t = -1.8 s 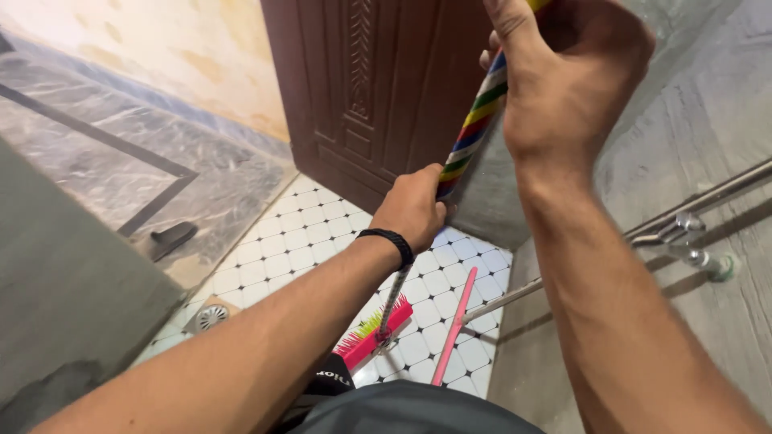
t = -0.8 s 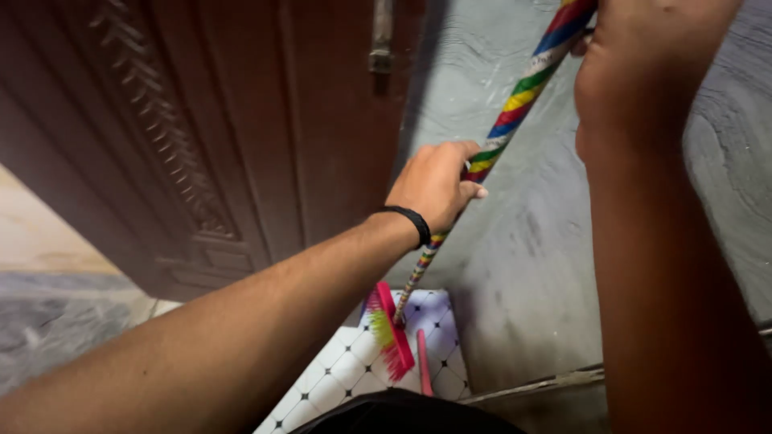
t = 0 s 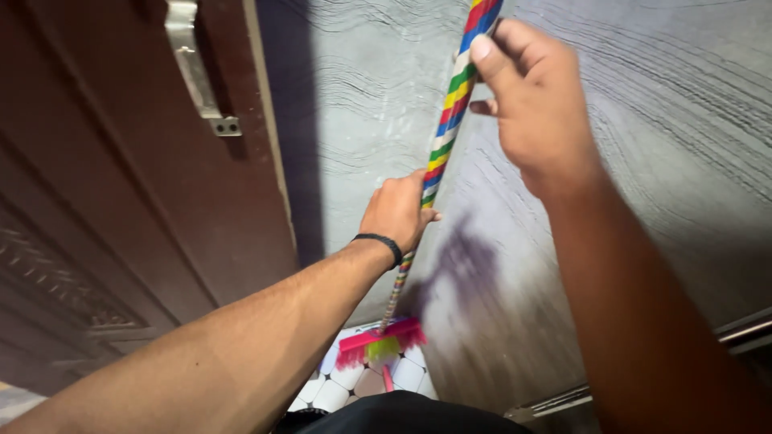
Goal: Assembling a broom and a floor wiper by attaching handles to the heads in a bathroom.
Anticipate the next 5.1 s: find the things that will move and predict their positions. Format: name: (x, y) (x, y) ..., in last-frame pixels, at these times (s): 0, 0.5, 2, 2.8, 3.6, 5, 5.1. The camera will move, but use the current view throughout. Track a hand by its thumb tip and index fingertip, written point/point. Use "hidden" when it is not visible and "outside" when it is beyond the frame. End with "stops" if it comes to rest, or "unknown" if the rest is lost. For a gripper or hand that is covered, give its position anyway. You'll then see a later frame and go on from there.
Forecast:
pink broom with rainbow-striped handle: (432, 181) (457, 197) (412, 333) stops
pink floor wiper with steel handle: (579, 395) (579, 395) (544, 314) (394, 366) outside outside outside
left hand: (438, 215)/(427, 177) (449, 226)/(440, 198) (398, 284)/(382, 284) (313, 419)/(307, 433) outside outside outside
right hand: (477, 43)/(463, 59) (503, 102)/(490, 96) (513, 302)/(509, 329) (344, 316)/(369, 340) outside outside outside

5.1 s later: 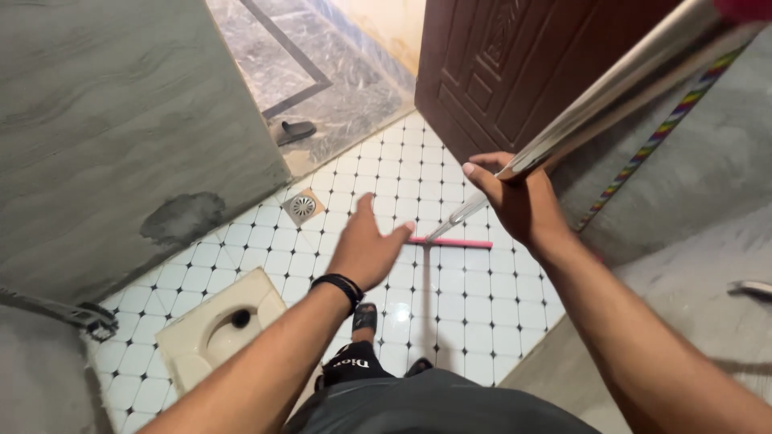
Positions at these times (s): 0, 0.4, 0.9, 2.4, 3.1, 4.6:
pink floor wiper with steel handle: (513, 171) (535, 105) (558, 91) (675, 159) (680, 164) (680, 187)
left hand: (410, 226)/(366, 193) (482, 180)/(449, 150) (487, 174)/(494, 135) (625, 171)/(622, 176) (623, 180)/(615, 180) (620, 197)/(602, 197)
right hand: (467, 169)/(474, 165) (500, 102)/(502, 119) (537, 71)/(534, 84) (663, 114)/(660, 118) (674, 109)/(671, 111) (672, 136)/(663, 142)

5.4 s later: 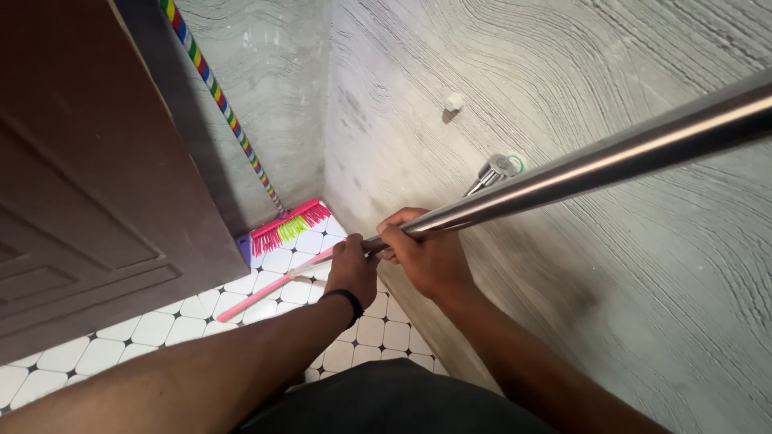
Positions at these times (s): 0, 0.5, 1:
pink floor wiper with steel handle: (416, 228) (387, 235) (384, 221)
left hand: (376, 256)/(367, 247) (351, 250)/(346, 246) (353, 244)/(345, 237)
right hand: (383, 227)/(381, 235) (351, 235)/(352, 236) (352, 224)/(349, 226)

